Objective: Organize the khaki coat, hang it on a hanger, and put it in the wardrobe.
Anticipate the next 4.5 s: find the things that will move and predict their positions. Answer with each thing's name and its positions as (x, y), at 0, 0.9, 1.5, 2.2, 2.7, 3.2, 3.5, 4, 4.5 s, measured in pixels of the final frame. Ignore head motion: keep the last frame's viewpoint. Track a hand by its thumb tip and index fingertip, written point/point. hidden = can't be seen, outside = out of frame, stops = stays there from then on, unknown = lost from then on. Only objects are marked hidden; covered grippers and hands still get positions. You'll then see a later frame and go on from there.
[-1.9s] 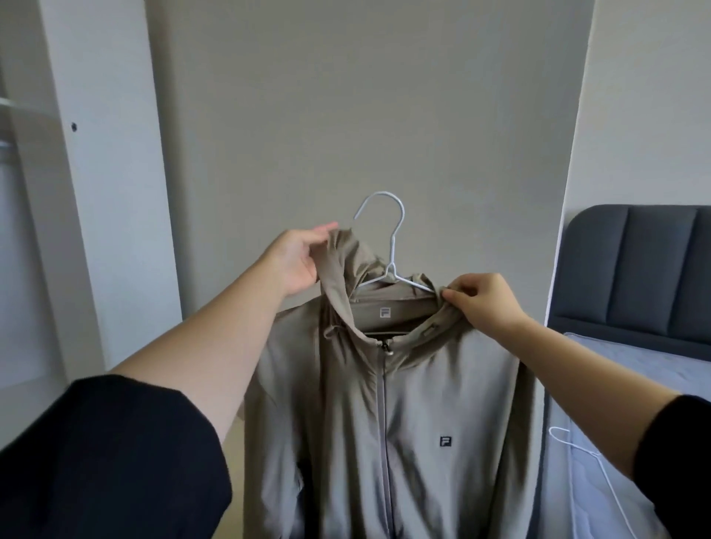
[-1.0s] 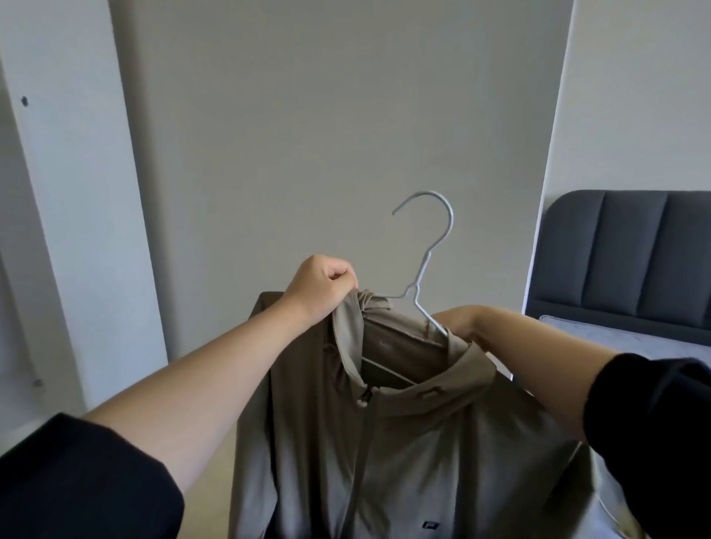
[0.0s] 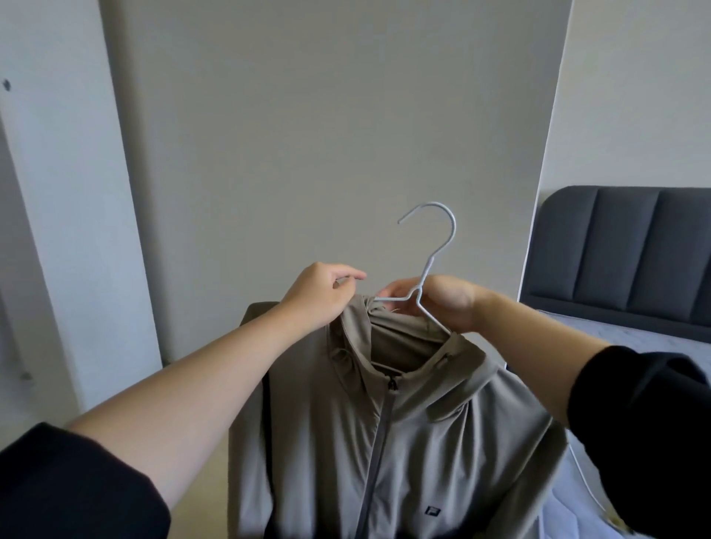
khaki hooded zip coat: (383, 439) (327, 389) (268, 245) (38, 42) outside outside outside outside outside
white wire hanger: (419, 289) (335, 246) (265, 217) (23, 41) outside outside outside outside outside
left hand: (345, 276)/(367, 275) (301, 261)/(294, 275) (235, 239)/(227, 238) outside outside outside outside outside outside
right hand: (392, 302)/(378, 306) (370, 277)/(381, 285) (290, 238)/(303, 240) (76, 63)/(82, 69) outside outside outside outside outside

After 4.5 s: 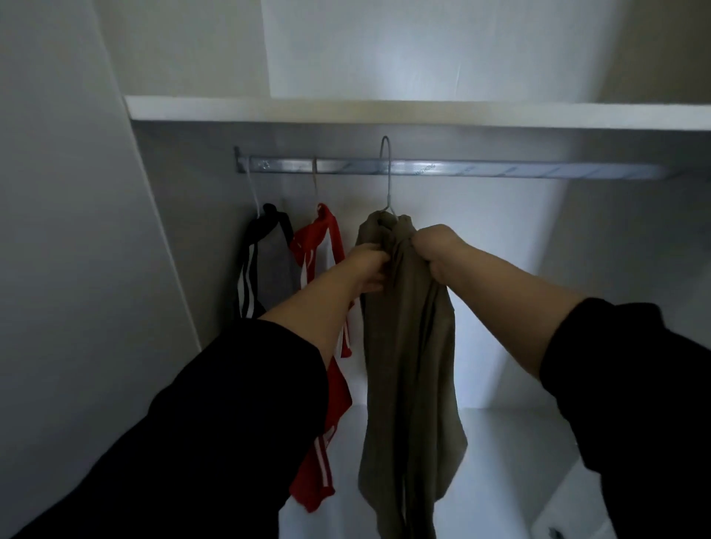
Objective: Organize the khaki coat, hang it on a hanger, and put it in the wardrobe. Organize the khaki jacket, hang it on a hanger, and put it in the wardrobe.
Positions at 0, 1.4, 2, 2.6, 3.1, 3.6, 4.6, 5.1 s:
khaki hooded zip coat: (411, 372) (373, 358) (442, 369) hidden hidden hidden hidden hidden
white wire hanger: (389, 206) (370, 213) hidden hidden hidden hidden hidden hidden
left hand: (389, 260)/(393, 253) (388, 275)/(388, 279) unknown
right hand: (412, 229)/(410, 244) (454, 287)/(446, 286) unknown

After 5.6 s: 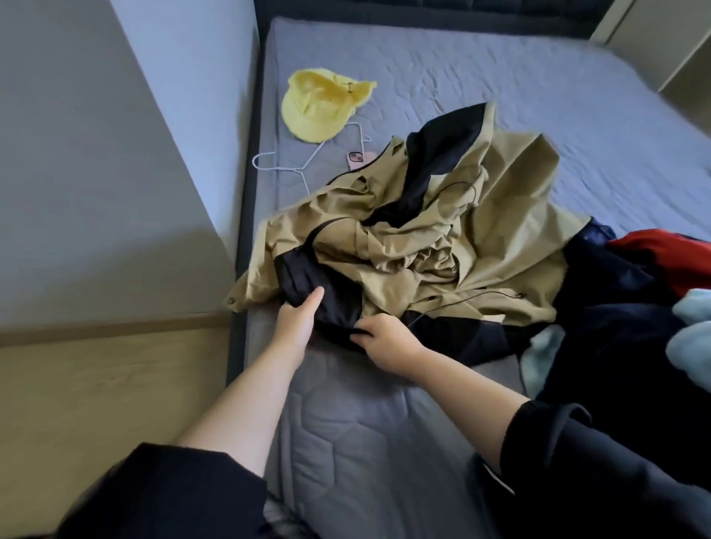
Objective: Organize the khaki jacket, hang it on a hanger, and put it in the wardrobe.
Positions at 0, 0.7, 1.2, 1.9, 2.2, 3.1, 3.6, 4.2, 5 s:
khaki and black jacket: (428, 239) (409, 251) (414, 278) (403, 292) (399, 295) (404, 305) (403, 304) (439, 336) (441, 323)
left hand: (319, 289)/(308, 297) (293, 299)/(286, 311) (302, 301)/(277, 263) (293, 293)/(290, 324) (328, 312)/(317, 340) (327, 347)/(337, 351) (295, 333)/(309, 338) (330, 353)/(343, 348) (302, 336)/(298, 341)
right hand: (350, 335)/(350, 340) (419, 276)/(406, 272) (396, 324)/(399, 335) (457, 255)/(454, 272) (428, 265)/(403, 207) (454, 261)/(478, 252) (409, 327)/(410, 335) (395, 259)/(384, 238) (391, 398)/(337, 331)

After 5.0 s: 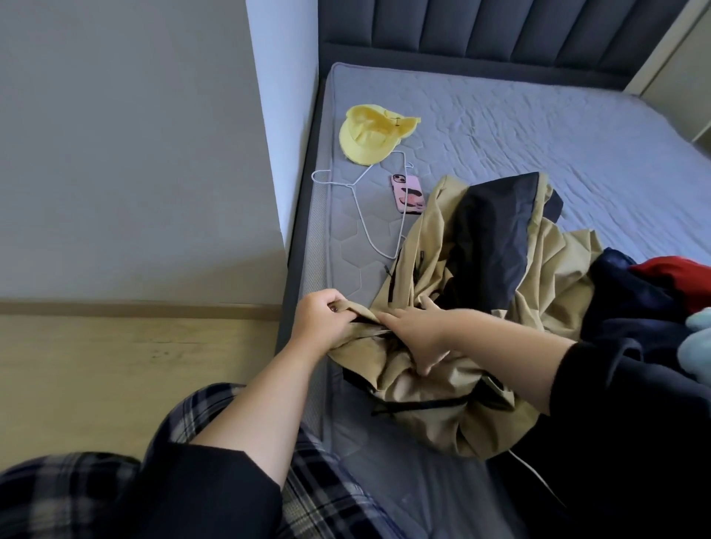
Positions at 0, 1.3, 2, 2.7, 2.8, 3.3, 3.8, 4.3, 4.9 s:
khaki and black jacket: (472, 306) outside outside outside outside outside outside outside outside

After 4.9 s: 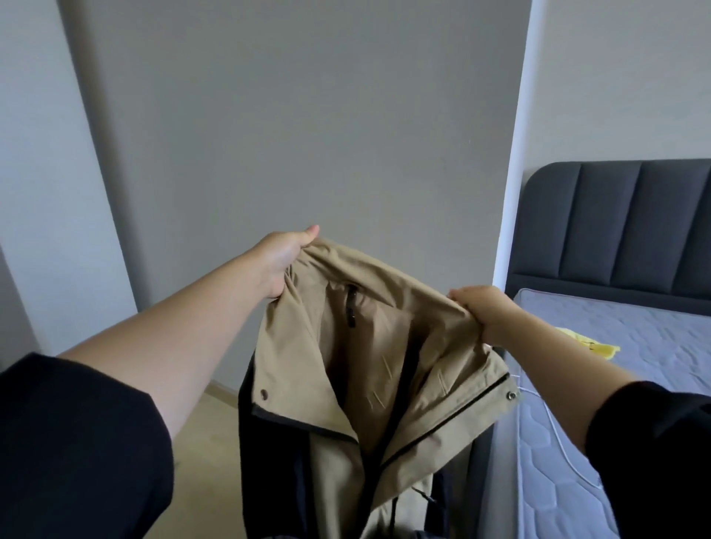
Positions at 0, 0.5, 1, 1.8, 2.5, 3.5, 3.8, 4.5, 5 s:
khaki and black jacket: (361, 417) (367, 423) (391, 414) (391, 415) (399, 421) (363, 412) (362, 417) (408, 299) (645, 255)
left hand: (322, 229)/(326, 251) (366, 235)/(352, 247) (360, 318)/(349, 269) (335, 304)/(355, 277) (382, 293)/(390, 290) (334, 238)/(356, 225) (356, 240)/(376, 232) (327, 127)/(330, 126) outside
right hand: (449, 297)/(443, 302) (430, 272)/(439, 298) (416, 246)/(406, 258) (424, 249)/(419, 272) (421, 244)/(412, 266) (456, 294)/(447, 295) (419, 329)/(422, 333) (554, 110)/(557, 110) outside

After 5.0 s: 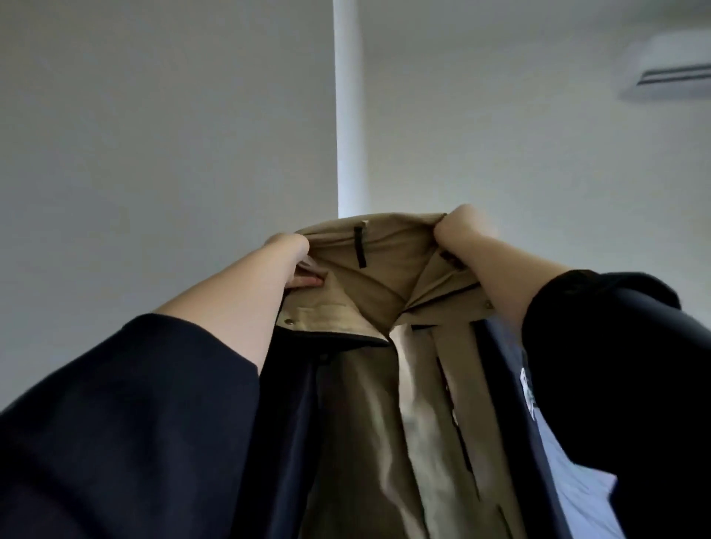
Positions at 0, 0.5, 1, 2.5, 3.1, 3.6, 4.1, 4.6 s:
khaki and black jacket: (389, 400) (472, 399) outside outside outside outside outside outside
left hand: (308, 258)/(317, 266) (374, 240)/(367, 235) (411, 440)/(404, 443) outside outside outside outside outside
right hand: (453, 226)/(447, 237) (546, 209)/(539, 214) (510, 441)/(512, 446) (665, 497)/(660, 475) outside outside outside outside

